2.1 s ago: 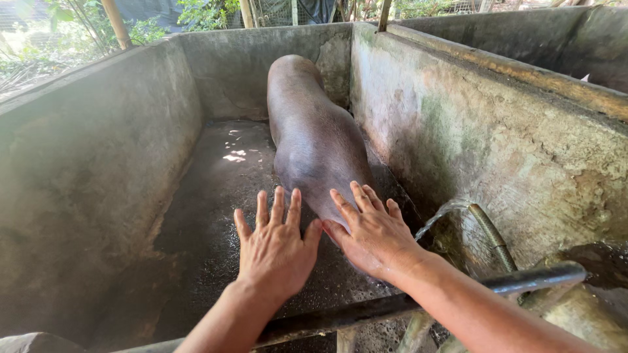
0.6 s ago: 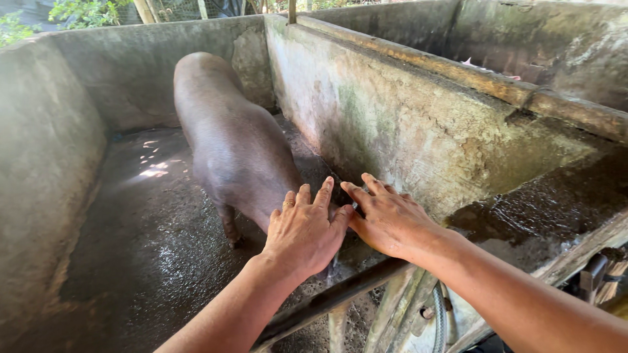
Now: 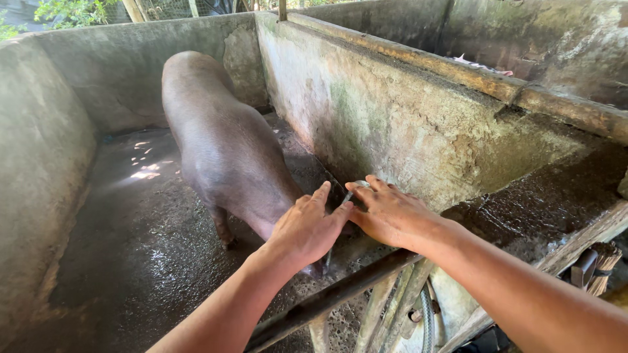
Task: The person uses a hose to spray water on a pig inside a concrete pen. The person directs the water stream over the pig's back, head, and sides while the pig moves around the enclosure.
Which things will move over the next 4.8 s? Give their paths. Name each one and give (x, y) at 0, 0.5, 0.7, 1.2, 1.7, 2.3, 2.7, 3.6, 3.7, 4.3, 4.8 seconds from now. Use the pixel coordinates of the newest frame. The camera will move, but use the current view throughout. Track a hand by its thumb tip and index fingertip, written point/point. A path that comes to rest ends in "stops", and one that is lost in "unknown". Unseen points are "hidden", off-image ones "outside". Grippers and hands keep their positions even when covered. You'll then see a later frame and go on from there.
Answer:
green braided garden hose: (427, 309) (427, 309) (427, 309) (407, 253) (458, 270) (372, 262) (331, 268) (333, 269) (332, 269) (311, 278) (269, 282)
left hand: (349, 204)/(320, 182) (367, 216)/(338, 201) (378, 214)/(353, 205) (386, 214)/(382, 215) (400, 222)/(372, 208) (357, 192)/(378, 208) (317, 177)/(343, 202) (318, 186)/(336, 205) (320, 186)/(336, 204) (301, 189)/(317, 209) (248, 196)/(273, 210)
right hand: (346, 209)/(352, 182) (362, 220)/(365, 202) (362, 228)/(365, 207) (382, 227)/(373, 221) (381, 181)/(373, 153) (320, 152)/(328, 120) (294, 138)/(302, 112) (290, 144)/(297, 142) (290, 144)/(297, 142) (268, 150)/(274, 148) (212, 167)/(218, 167)

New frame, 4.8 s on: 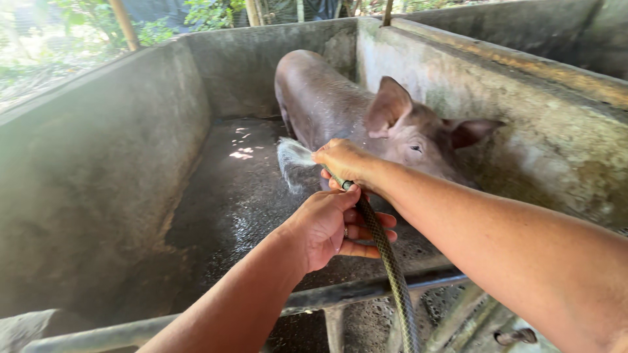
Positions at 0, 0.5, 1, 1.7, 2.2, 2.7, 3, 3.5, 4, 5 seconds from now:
green braided garden hose: (387, 257) (371, 258) (356, 268) (334, 269) (326, 264) (334, 256) (340, 257) (344, 257) (345, 254) (338, 260)
left hand: (353, 184)/(373, 201) (335, 188)/(358, 204) (322, 202)/(337, 216) (284, 207)/(314, 223) (276, 197)/(303, 210) (295, 184)/(309, 200) (303, 185)/(317, 202) (313, 182)/(325, 200) (317, 182)/(328, 199) (312, 180)/(322, 198)
right hand: (314, 157)/(318, 158) (300, 159)/(305, 159) (284, 169)/(289, 170) (237, 183)/(242, 185) (232, 168)/(237, 168) (254, 151)/(259, 154) (263, 153)/(267, 155) (276, 148)/(279, 151) (276, 146)/(281, 147) (270, 136)/(273, 137)

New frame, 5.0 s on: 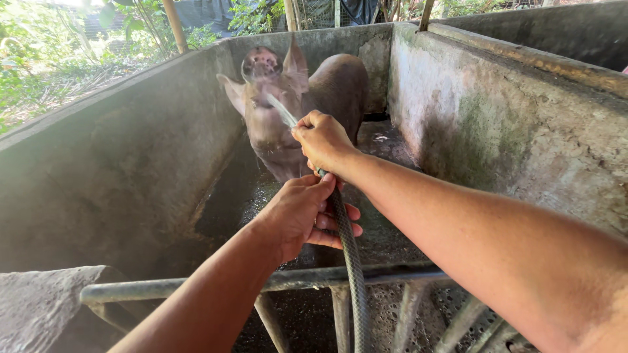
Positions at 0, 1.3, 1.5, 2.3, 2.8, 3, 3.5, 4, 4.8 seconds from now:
green braided garden hose: (351, 251) (358, 259) (359, 261) (377, 286) (382, 294) (383, 300) (383, 313) (378, 320) (380, 319)
left hand: (330, 172)/(339, 191) (343, 179)/(349, 193) (344, 179)/(350, 194) (357, 193)/(363, 209) (365, 204)/(373, 219) (367, 214)/(376, 229) (368, 225)/(377, 237) (357, 237)/(369, 249) (352, 228)/(370, 241)
right hand: (293, 130)/(297, 133) (317, 129)/(322, 132) (319, 130)/(323, 132) (330, 136)/(335, 137) (332, 148)/(336, 152) (332, 163)/(336, 166) (328, 171)/(331, 173) (321, 184)/(325, 187) (322, 180)/(325, 184)

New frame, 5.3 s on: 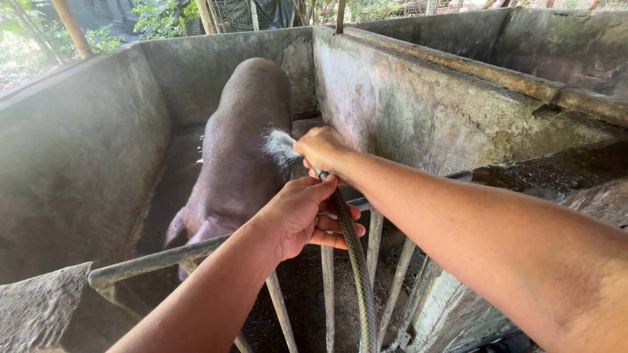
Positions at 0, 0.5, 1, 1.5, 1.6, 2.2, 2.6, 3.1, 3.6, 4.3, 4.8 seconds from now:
green braided garden hose: (355, 251) (340, 233) (331, 221) (331, 220) (330, 220) (325, 226) (323, 234) (310, 240) (320, 246) stops
left hand: (331, 175)/(339, 186) (317, 149)/(323, 159) (311, 134)/(318, 145) (310, 134)/(316, 145) (309, 135)/(315, 147) (304, 152)/(315, 159) (308, 170)/(305, 163) (303, 188)/(281, 156) (317, 195)/(304, 162) (320, 196)/(298, 163) (319, 194)/(299, 160)
right hand: (296, 146)/(297, 148) (283, 110)/(286, 113) (276, 94)/(277, 97) (275, 94)/(277, 97) (275, 97)/(277, 99) (271, 104)/(272, 105) (269, 116)/(272, 118) (276, 135)/(274, 132) (295, 140)/(288, 136) stops

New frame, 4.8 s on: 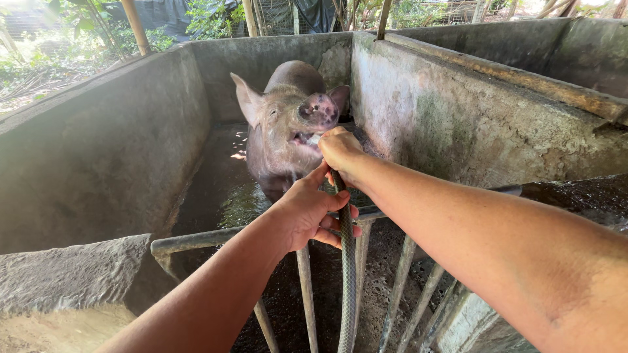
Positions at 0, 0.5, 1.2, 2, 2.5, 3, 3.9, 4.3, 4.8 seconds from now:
green braided garden hose: (348, 247) (347, 244) (348, 239) (350, 239) (359, 228) (370, 223) (386, 213) (375, 210) (374, 211)
left hand: (349, 196)/(330, 161) (349, 195)/(329, 157) (349, 193)/(325, 154) (349, 190)/(323, 152) (345, 182)/(336, 146) (329, 156)/(333, 150) (335, 140)/(339, 139) (326, 139)/(329, 139) (326, 141)/(332, 144)
right hand: (323, 143)/(322, 139) (320, 141)/(319, 137) (318, 136)/(318, 135) (313, 135)/(312, 133) (324, 131)/(325, 128) (323, 130)/(321, 129) (329, 115)/(326, 113) (317, 115)/(316, 113) (315, 117)/(315, 117)

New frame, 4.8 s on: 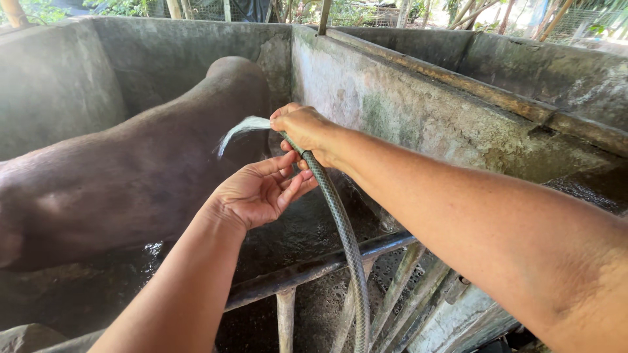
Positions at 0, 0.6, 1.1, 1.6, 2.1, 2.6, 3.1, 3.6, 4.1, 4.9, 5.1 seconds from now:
green braided garden hose: (346, 233) (344, 238) (333, 243) (325, 251) (313, 236) (317, 218) (316, 205) (317, 219) (315, 230) (321, 266) (336, 269)
left hand: (290, 154)/(296, 158) (286, 164)/(294, 166) (289, 176)/(303, 187) (311, 199)/(327, 207) (301, 174)/(310, 171) (309, 145)/(314, 147) (313, 121)/(315, 127) (317, 143)/(319, 146) (318, 156)/(316, 152) (344, 196)/(346, 208) (360, 200)/(360, 209)
right hand: (273, 122)/(272, 122) (273, 132)/(271, 131) (265, 139)/(263, 138) (268, 126)/(269, 125) (257, 97)/(257, 97) (270, 68)/(272, 67) (273, 46)/(275, 42) (280, 72)/(281, 69) (284, 87)/(287, 85) (321, 151)/(321, 156) (336, 154)/(336, 159)

